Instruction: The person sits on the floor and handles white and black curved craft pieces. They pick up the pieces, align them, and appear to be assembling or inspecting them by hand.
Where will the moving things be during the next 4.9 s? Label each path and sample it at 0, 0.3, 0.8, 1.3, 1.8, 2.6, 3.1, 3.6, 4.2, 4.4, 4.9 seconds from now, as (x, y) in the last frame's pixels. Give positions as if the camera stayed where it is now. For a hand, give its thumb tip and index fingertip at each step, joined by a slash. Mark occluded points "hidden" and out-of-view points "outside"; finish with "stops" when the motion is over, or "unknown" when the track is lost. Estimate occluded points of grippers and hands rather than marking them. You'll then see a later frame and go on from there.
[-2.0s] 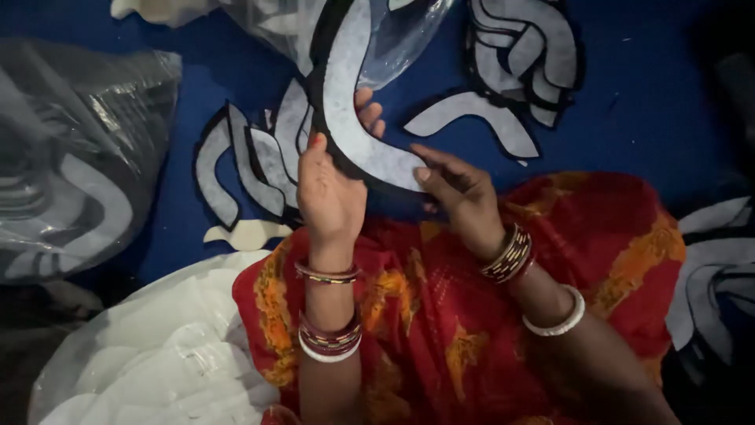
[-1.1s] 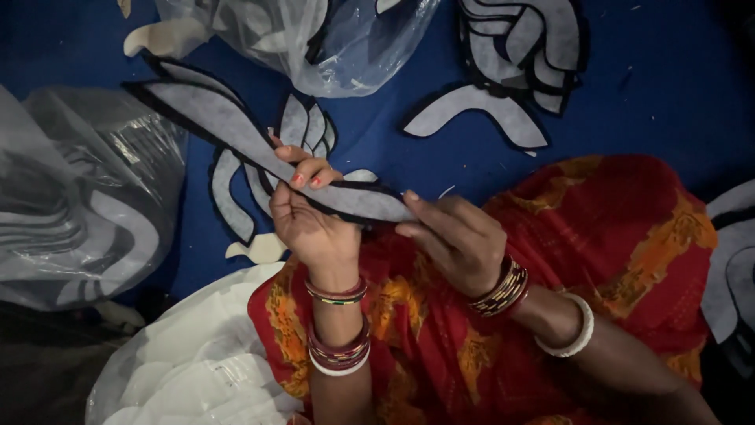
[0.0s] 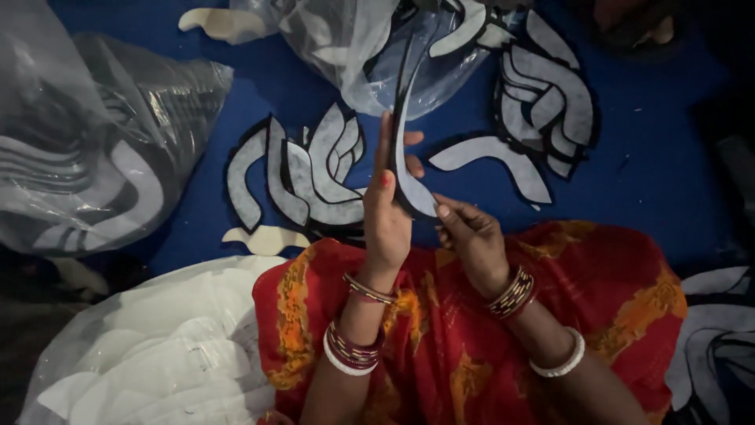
white curved piece with black border: (399, 153) (408, 165) (501, 197) (504, 208) (507, 213) (503, 209) (498, 217) (498, 220) (503, 211) (498, 183) (441, 178)
left hand: (383, 171)/(388, 116) (391, 177)/(401, 123) (496, 244)/(522, 208) (488, 255)/(519, 220) (492, 261)/(519, 226) (492, 254)/(519, 222) (487, 252)/(505, 195) (484, 255)/(503, 194) (492, 254)/(498, 218) (469, 218)/(481, 195) (424, 185)/(413, 163)
right hand: (442, 209)/(432, 200) (440, 215)/(428, 205) (556, 163)/(546, 130) (552, 161)/(559, 131) (536, 159)/(556, 134) (534, 151)/(541, 137) (537, 146)/(541, 129) (534, 145)/(540, 130) (540, 146)/(543, 129) (566, 145)/(552, 124) (486, 179)/(476, 176)

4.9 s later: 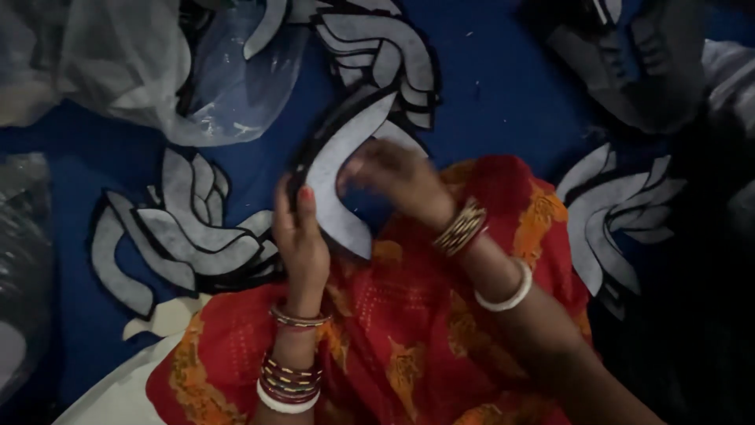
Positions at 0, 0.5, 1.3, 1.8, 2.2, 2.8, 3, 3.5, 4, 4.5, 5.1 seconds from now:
white curved piece with black border: (322, 177) (381, 107) (483, 102) stops
white curved piece with black border: hidden (264, 190) (295, 179) (258, 178) (283, 143) (262, 152) (260, 152) (268, 155) (325, 380) stops
black curved piece with scalloped edge: hidden hidden (700, 21) (440, 88) (303, 205) (314, 187) (310, 185) (313, 189) (336, 166) (309, 195) (304, 183)
left hand: (303, 193)/(290, 172) (250, 191)/(245, 168) (277, 172)/(285, 147) (274, 189)/(276, 161) (304, 220)/(291, 195) (291, 239)/(258, 158) (304, 229)/(262, 152) (294, 233)/(253, 162) (323, 337)/(286, 273) (298, 247)/(244, 165) (238, 209)/(222, 161)
right hand: (356, 164)/(352, 161) (411, 155)/(409, 143) (669, 87)/(667, 40) (495, 189)/(490, 149) (359, 203)/(348, 167) (375, 175)/(364, 151) (378, 175)/(369, 145) (375, 181)/(366, 154) (405, 156)/(394, 121) (374, 187)/(364, 160) (357, 181)/(348, 160)

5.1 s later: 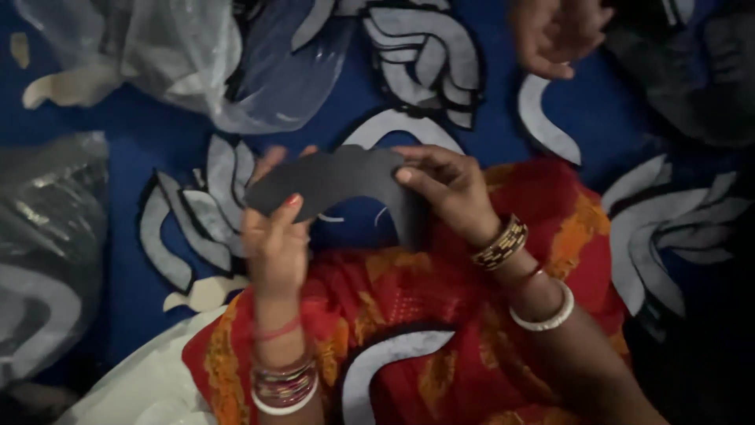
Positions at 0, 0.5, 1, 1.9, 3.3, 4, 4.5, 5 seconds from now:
black curved piece with scalloped edge: (352, 174) (360, 193) (362, 201) (353, 173) (342, 168) (349, 170) (348, 173) (360, 183)
left hand: (291, 194)/(279, 149) (353, 196)/(348, 179) (347, 196)/(348, 178) (303, 184)/(293, 165) (308, 188)/(304, 167) (310, 193)/(305, 175) (319, 198)/(301, 173) (331, 213)/(318, 188)
right hand: (402, 173)/(394, 154) (374, 194)/(366, 169) (376, 191)/(373, 177) (431, 180)/(419, 128) (433, 137)/(422, 111) (434, 140)/(424, 108) (435, 133)/(427, 104) (437, 134)/(430, 106)

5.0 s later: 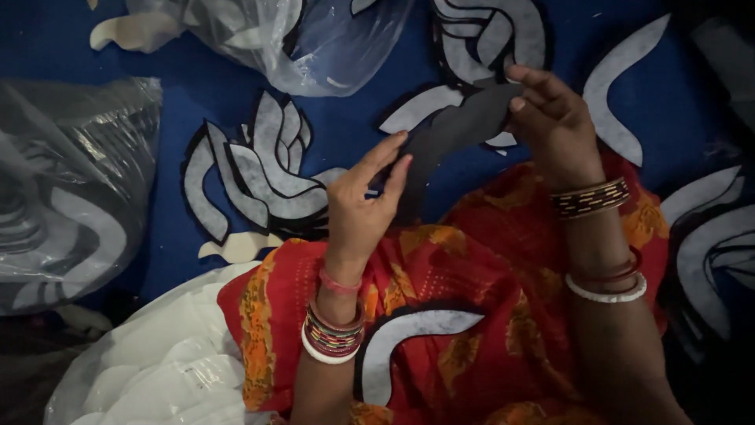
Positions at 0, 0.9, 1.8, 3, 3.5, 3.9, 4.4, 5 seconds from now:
black curved piece with scalloped edge: (434, 139) (425, 128) (401, 121) (374, 124) (471, 123) (504, 121) (469, 108) (461, 115)
left hand: (406, 161)/(399, 133) (386, 153)/(380, 136) (384, 144)/(377, 128) (359, 141)/(345, 129) (458, 150)/(442, 128) (489, 151)/(472, 131) (457, 148)/(445, 126) (455, 148)/(439, 129)
right hand: (517, 100)/(513, 71) (507, 96)/(515, 57) (466, 134)/(463, 116) (437, 200)/(429, 178) (555, 195)/(548, 178) (567, 178)/(561, 168) (714, 246)/outside (650, 238)/(720, 247)

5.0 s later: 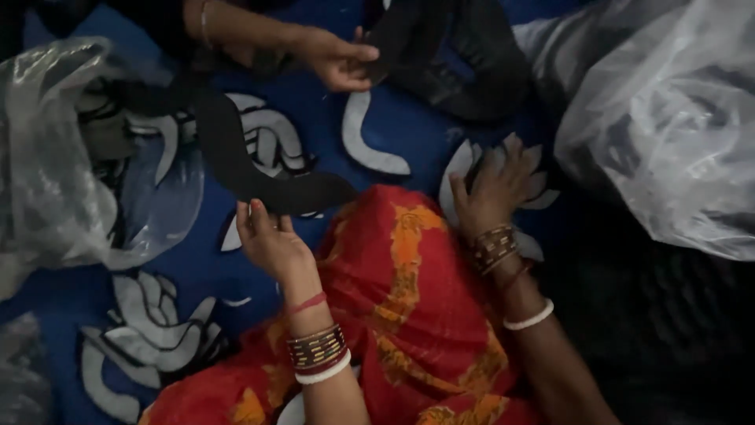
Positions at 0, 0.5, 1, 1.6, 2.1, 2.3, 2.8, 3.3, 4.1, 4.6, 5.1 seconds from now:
black curved piece with scalloped edge: (245, 181) (230, 206) (242, 191) (263, 196) (268, 203) (265, 201) (271, 204) (272, 208) (325, 196) (324, 204) (327, 209)
left hand: (254, 206)/(242, 199) (234, 229)/(225, 219) (254, 224)/(242, 215) (272, 223)/(261, 211) (274, 226)/(264, 215) (274, 225)/(263, 216) (279, 224)/(269, 215) (281, 237)/(269, 229) (330, 228)/(326, 215) (328, 230)/(322, 216) (328, 234)/(324, 222)
right hand: (451, 178)/(496, 155) (339, 183)/(344, 162) (349, 163)/(337, 160) (341, 162)/(330, 161) (344, 167)/(331, 163) (345, 165)/(332, 162) (347, 163)/(335, 161) (351, 162)/(340, 158) (341, 205)/(336, 184) (333, 198)/(331, 183) (331, 204)/(335, 192)

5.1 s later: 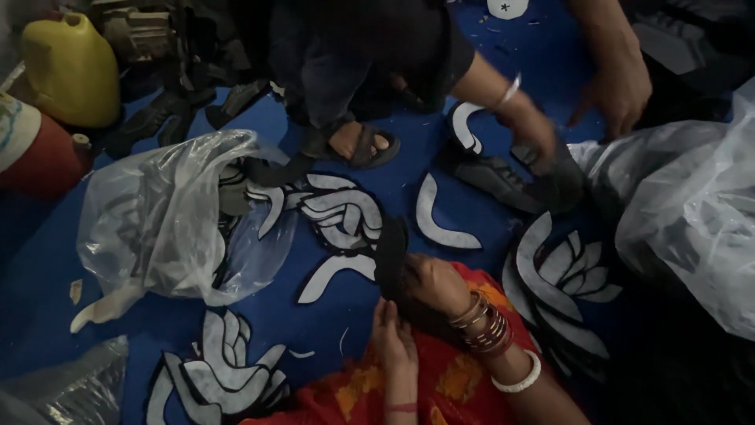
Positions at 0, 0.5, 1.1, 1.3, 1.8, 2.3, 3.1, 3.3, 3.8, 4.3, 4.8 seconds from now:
black curved piece with scalloped edge: (394, 281) (393, 278) (329, 278) (323, 278) (323, 273) (333, 271) (396, 171) (421, 179) hidden hidden hidden
white curved piece with black border: hidden hidden hidden hidden hidden hidden hidden hidden hidden (350, 245) (354, 271)
left hand: (389, 306)/(384, 296) (388, 304)/(383, 291) (337, 304)/(328, 296) (327, 301)/(319, 295) (331, 297)/(318, 292) (335, 287)/(319, 283) (382, 195)/(376, 184) (424, 182)/(417, 171) (410, 189)/(428, 174) (372, 238)/(386, 220) (369, 280)/(340, 273)
right hand: (404, 275)/(407, 265) (401, 278)/(405, 263) (411, 248)/(380, 260) (384, 281)/(377, 273) (390, 275)/(382, 269) (521, 254)/(525, 240) (509, 290)/(535, 274) (502, 286)/(535, 269) (504, 290)/(536, 273) (503, 291)/(533, 276) (521, 274)/(539, 272)

